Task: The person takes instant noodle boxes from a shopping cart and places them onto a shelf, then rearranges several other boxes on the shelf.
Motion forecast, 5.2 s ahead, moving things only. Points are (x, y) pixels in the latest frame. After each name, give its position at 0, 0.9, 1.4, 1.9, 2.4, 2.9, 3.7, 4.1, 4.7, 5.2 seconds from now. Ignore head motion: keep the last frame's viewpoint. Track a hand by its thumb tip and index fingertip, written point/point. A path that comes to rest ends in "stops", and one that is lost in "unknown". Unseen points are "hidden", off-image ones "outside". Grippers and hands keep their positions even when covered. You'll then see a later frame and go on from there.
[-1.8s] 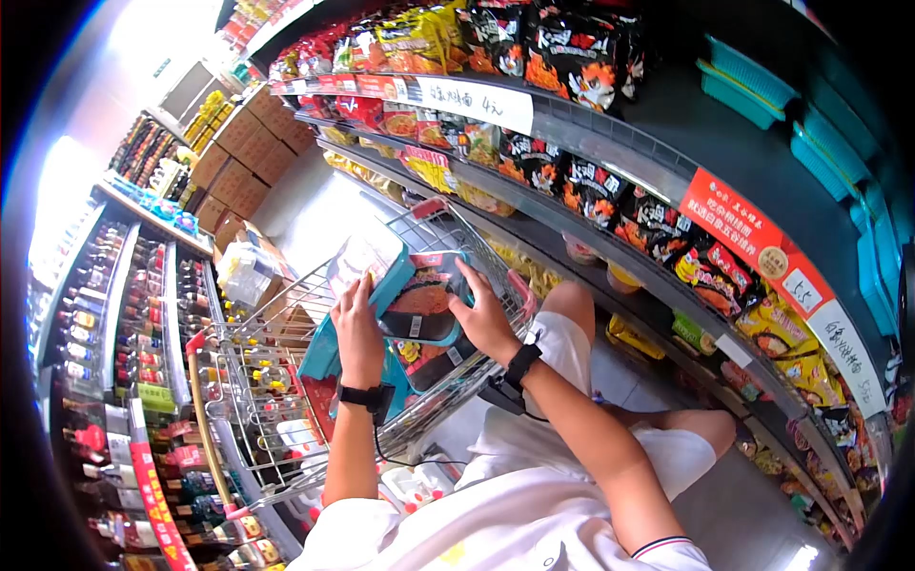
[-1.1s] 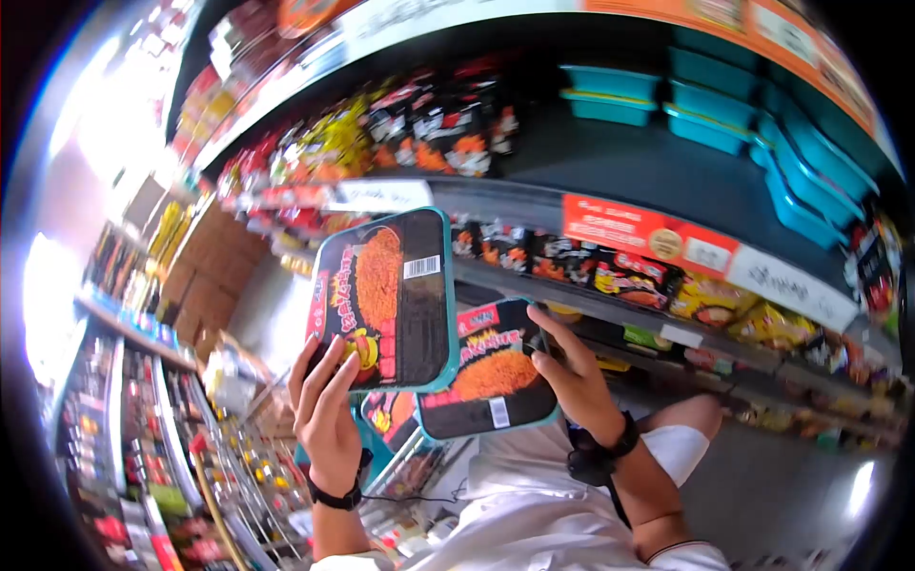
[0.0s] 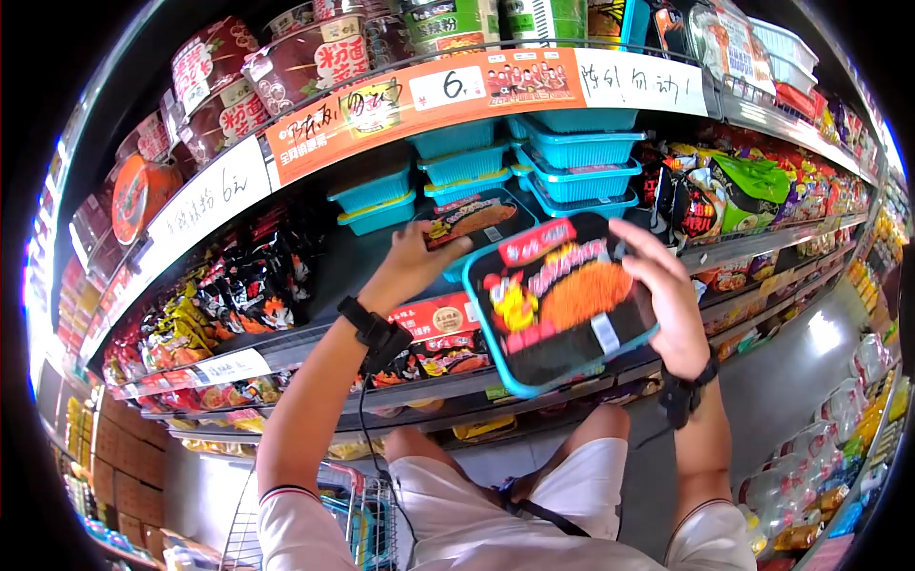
teal noodle box with black lid: (473, 227) (487, 246) (493, 235) (485, 233) stops
teal noodle box with black lid: (560, 301) (471, 199) (476, 187) (479, 199) stops
teal noodle box with black lid: (298, 538) (298, 538) (298, 538) (298, 538) (298, 538) (301, 549) (274, 430) (426, 225) (480, 165) (472, 164)
left hand: (464, 250)/(427, 227) (452, 242)/(440, 242) (462, 232)/(456, 227) (450, 255)/(425, 222) (361, 513)/(357, 503) (302, 565)/(303, 560) (306, 508)/(274, 483) (409, 345)/(392, 294) (443, 207)/(416, 185) (464, 217)/(423, 185)
right hand: (630, 261)/(612, 224) (495, 201)/(510, 194) (506, 202)/(513, 206) (515, 238)/(543, 195) (414, 400)/(407, 383) (324, 518)/(316, 499) (327, 481)/(337, 393) (487, 265)/(541, 200) (525, 180)/(551, 154) (505, 203)/(533, 157)

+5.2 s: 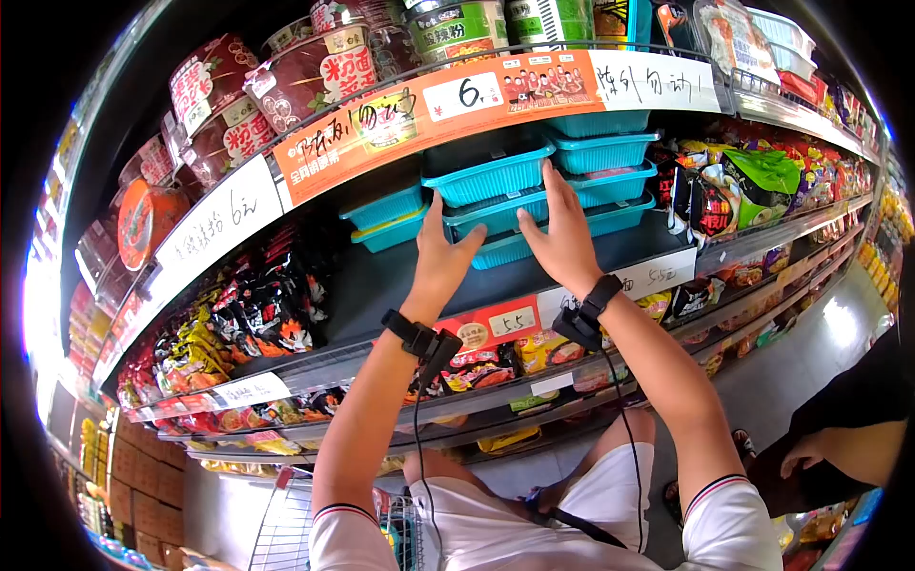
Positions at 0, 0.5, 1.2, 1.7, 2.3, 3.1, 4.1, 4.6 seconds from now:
teal noodle box with black lid: outside outside outside outside outside (427, 224) (485, 154) (477, 145)
left hand: (484, 230)/(439, 199) (435, 279)/(426, 251) outside outside outside (354, 306)/(339, 267) (476, 206)/(449, 166) (488, 186)/(456, 155)
right hand: (525, 213)/(551, 164) (517, 233)/(536, 183) (350, 534)/(344, 533) outside outside (499, 274)/(530, 199) (532, 141)/(550, 129) (512, 178)/(514, 142)

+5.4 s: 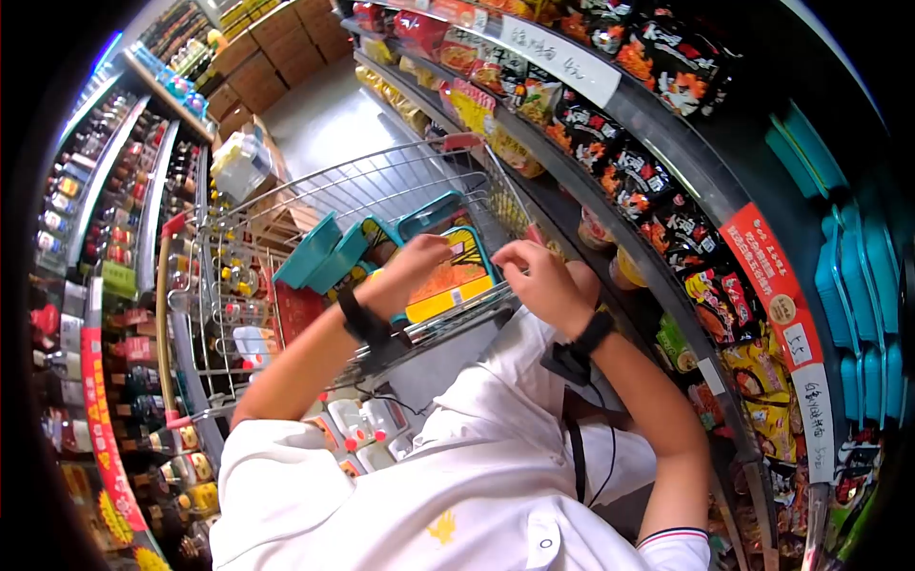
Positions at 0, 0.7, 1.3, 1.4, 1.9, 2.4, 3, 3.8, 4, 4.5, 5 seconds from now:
teal noodle box with yellow lid: (448, 277) (442, 246) (718, 137) (788, 136) (832, 134) (839, 142) (832, 137) stops
left hand: (456, 251)/(458, 248) (411, 256)/(427, 270) (684, 154)/(667, 79) (774, 148)/(757, 77) (830, 115)/(812, 76) (831, 122)/(830, 88) (821, 146)/(812, 109) (821, 129)/(816, 118) (821, 144)/(816, 123) (832, 164)/(840, 162) (431, 259)/(428, 250)
right hand: (509, 265)/(503, 261) (471, 261)/(497, 222) (734, 244)/(819, 234) (801, 232)/(858, 236) (853, 154)/(884, 171) (853, 165)/(881, 176) (841, 179)/(859, 178) (822, 170)/(850, 167) (818, 172)/(848, 170) (830, 174)/(838, 169) (725, 169)/(709, 156)

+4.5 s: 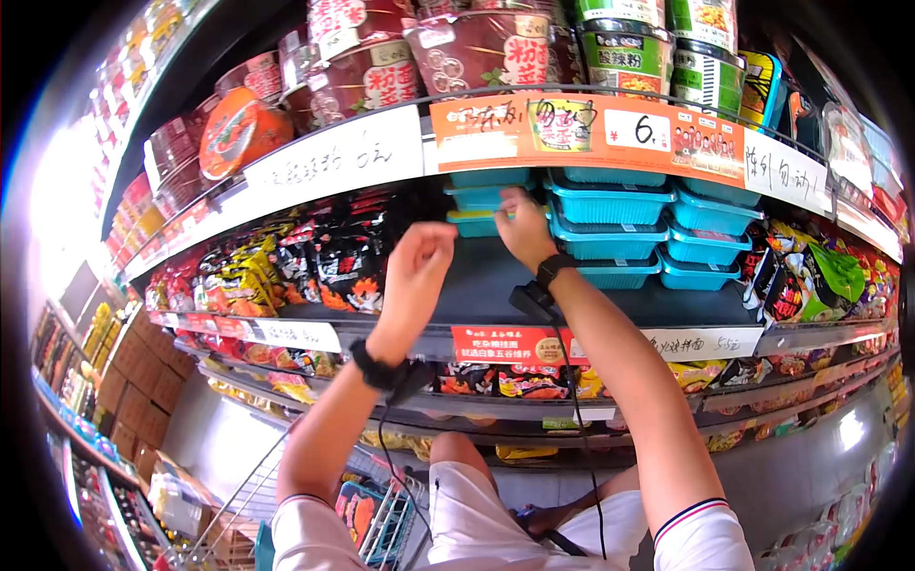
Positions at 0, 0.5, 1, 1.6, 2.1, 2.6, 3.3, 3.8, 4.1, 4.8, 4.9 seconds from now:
teal noodle box with yellow lid: outside outside outside (334, 562) (335, 528) (317, 395) (478, 179) (470, 186) (474, 184) hidden hidden
left hand: (446, 247)/(451, 234) (324, 521)/(320, 516) (305, 560)/(313, 563) (328, 558)/(328, 559) (322, 543)/(334, 546) (293, 465)/(276, 414) (427, 169)/(420, 174) (470, 190)/(435, 163) (479, 171)/(465, 149) (435, 288)/(443, 271) (407, 356)/(409, 339)
right hand: (498, 212)/(502, 197) (372, 368)/(363, 368) (333, 513)/(335, 512) (344, 523)/(350, 513) (348, 513)/(352, 497) (378, 438)/(395, 346) (490, 171)/(529, 143) (477, 199)/(504, 158) (483, 183)/(493, 160) (452, 263)/(448, 234) (434, 327)/(431, 304)

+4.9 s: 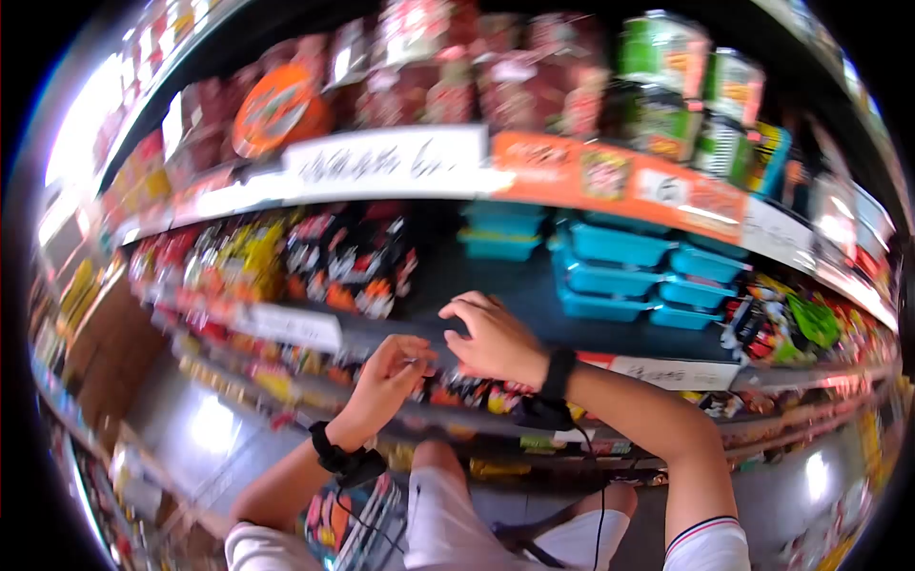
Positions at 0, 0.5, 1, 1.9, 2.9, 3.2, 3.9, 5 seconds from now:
teal noodle box with black lid: (332, 520) (332, 520) (332, 520) (294, 466) (501, 298) (499, 291) (504, 274) (490, 290)
left hand: (424, 360)/(427, 344) (269, 542)/(270, 539) (282, 513)/(287, 514) (263, 491)/(268, 492) (473, 308)/(462, 285) (470, 322)/(468, 306) (473, 307)/(469, 279) (334, 521)/(333, 529)
right hand: (454, 335)/(452, 314) (333, 491)/(334, 484) (297, 462)/(302, 471) (311, 475)/(316, 431) (531, 318)/(549, 295) (535, 309)/(554, 293) (530, 312)/(553, 282) (295, 482)/(304, 485)

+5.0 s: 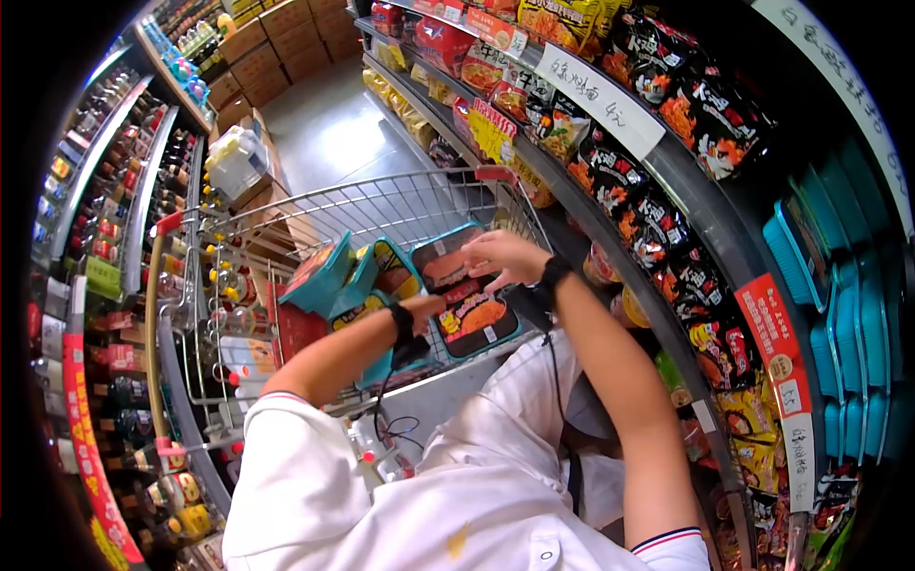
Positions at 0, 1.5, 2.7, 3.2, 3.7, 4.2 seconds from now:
teal noodle box with black lid: (475, 318) (668, 239) (819, 235) stops
left hand: (448, 307)/(437, 311) (592, 283)/(585, 210) (796, 270)/(806, 235) (776, 261)/(779, 240) (430, 225)/(435, 232) (427, 261)/(416, 262)
right hand: (463, 249)/(464, 257) (667, 320)/(741, 258) (826, 314)/(837, 312) (806, 295)/(821, 286) (671, 233)/(661, 222) (467, 235)/(473, 243)

